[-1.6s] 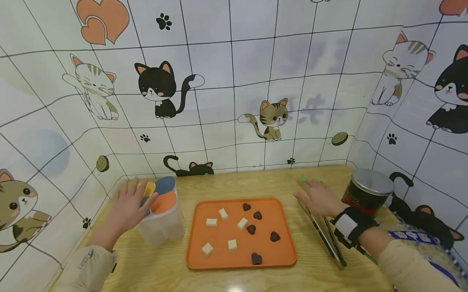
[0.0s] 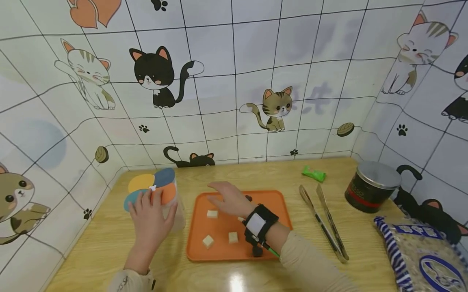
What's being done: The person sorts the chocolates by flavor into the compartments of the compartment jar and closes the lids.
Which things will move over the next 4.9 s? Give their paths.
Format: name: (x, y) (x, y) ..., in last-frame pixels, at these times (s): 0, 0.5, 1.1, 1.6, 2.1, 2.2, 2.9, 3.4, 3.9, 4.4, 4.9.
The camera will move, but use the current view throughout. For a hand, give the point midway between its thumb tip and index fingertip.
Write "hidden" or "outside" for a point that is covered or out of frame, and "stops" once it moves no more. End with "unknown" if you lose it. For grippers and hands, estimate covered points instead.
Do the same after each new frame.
left hand: (171, 199) (170, 198) (169, 201) (164, 204) (161, 205) (160, 207) (160, 204) (157, 202) stops
right hand: (209, 192) (175, 193) (172, 198) (172, 199) (171, 193) (170, 192) (175, 190) (251, 219) (316, 226) (320, 225) (319, 216)

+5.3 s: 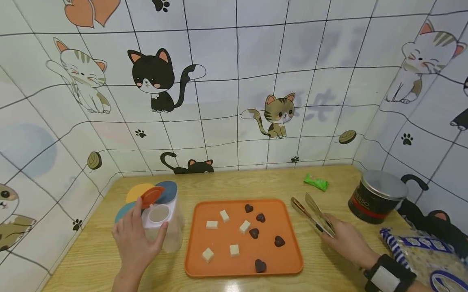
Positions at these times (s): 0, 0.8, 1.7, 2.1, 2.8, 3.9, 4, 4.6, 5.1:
metal tongs: (322, 225) (294, 232) (284, 241) (284, 241) (286, 242) (232, 222) (228, 220) (204, 213) (188, 218)
dark heart-shaped chocolate: (254, 233) (254, 233) (254, 231) (253, 230) (255, 229) (200, 209) (196, 208) (170, 200) (154, 210)
right hand: (326, 224) (302, 236) (292, 248) (292, 248) (294, 248) (240, 228) (237, 227) (213, 221) (200, 224)

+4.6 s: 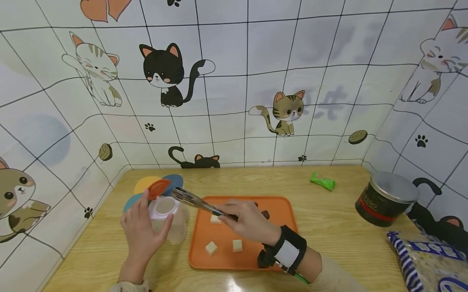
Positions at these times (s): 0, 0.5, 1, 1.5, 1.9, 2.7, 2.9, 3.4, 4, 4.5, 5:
metal tongs: (209, 208) (194, 212) (195, 212) (210, 214) (260, 214) (319, 252) (319, 257) (316, 255) (310, 252) (309, 252) (309, 246)
dark heart-shaped chocolate: (177, 194) (162, 202) (178, 232) stops
right hand: (218, 215) (205, 219) (206, 218) (221, 220) (267, 220) (333, 263) (330, 265) (329, 266) (320, 260) (318, 259) (318, 255)

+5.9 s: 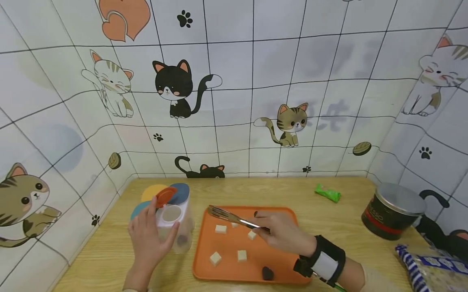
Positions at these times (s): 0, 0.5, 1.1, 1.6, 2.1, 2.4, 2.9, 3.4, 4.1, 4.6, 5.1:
metal tongs: (242, 221) (207, 212) (198, 214) (209, 217) (248, 237) (278, 257) (304, 276) (301, 279) (300, 280) (302, 273) (287, 255)
dark heart-shaped chocolate: (213, 212) (176, 205) (174, 215) hidden hidden hidden hidden hidden hidden hidden hidden
dark heart-shaped chocolate: (268, 273) (268, 273) (268, 273) (268, 273) (268, 273) (268, 273) (268, 273) (268, 273) (268, 267) (270, 258) (255, 241)
right hand: (252, 229) (218, 220) (210, 222) (221, 223) (258, 244) (285, 261) (312, 281) (308, 285) (309, 286) (313, 280) (297, 263)

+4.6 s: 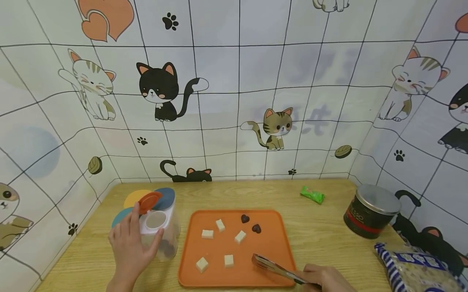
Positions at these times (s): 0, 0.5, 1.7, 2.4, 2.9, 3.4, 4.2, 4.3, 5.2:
metal tongs: (289, 274) (274, 256) (194, 215) (184, 216) (185, 216) (191, 217) (285, 226) (293, 229) (329, 251)
dark heart-shaped chocolate: (257, 261) (242, 244) (161, 212) (151, 215) (152, 215) hidden hidden hidden hidden
right hand: (299, 281) (283, 264) (206, 228) (195, 227) (195, 226) (199, 228) (293, 235) (301, 237) (333, 251)

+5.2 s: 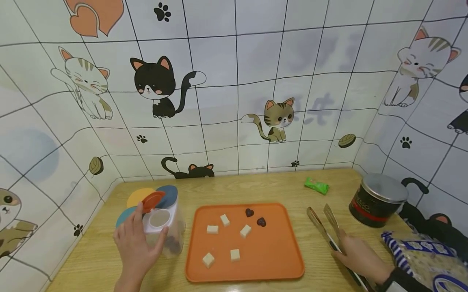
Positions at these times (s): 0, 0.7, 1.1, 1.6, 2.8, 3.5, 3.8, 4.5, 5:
metal tongs: (336, 244) (346, 241) stops
left hand: (156, 216) (156, 217) (156, 217) (155, 218) (159, 218) (165, 221) (168, 220) (140, 229) (157, 227)
right hand: (339, 243) (295, 217) (211, 206) (166, 203) (164, 215) (167, 210) (165, 202) (168, 221) (166, 225)

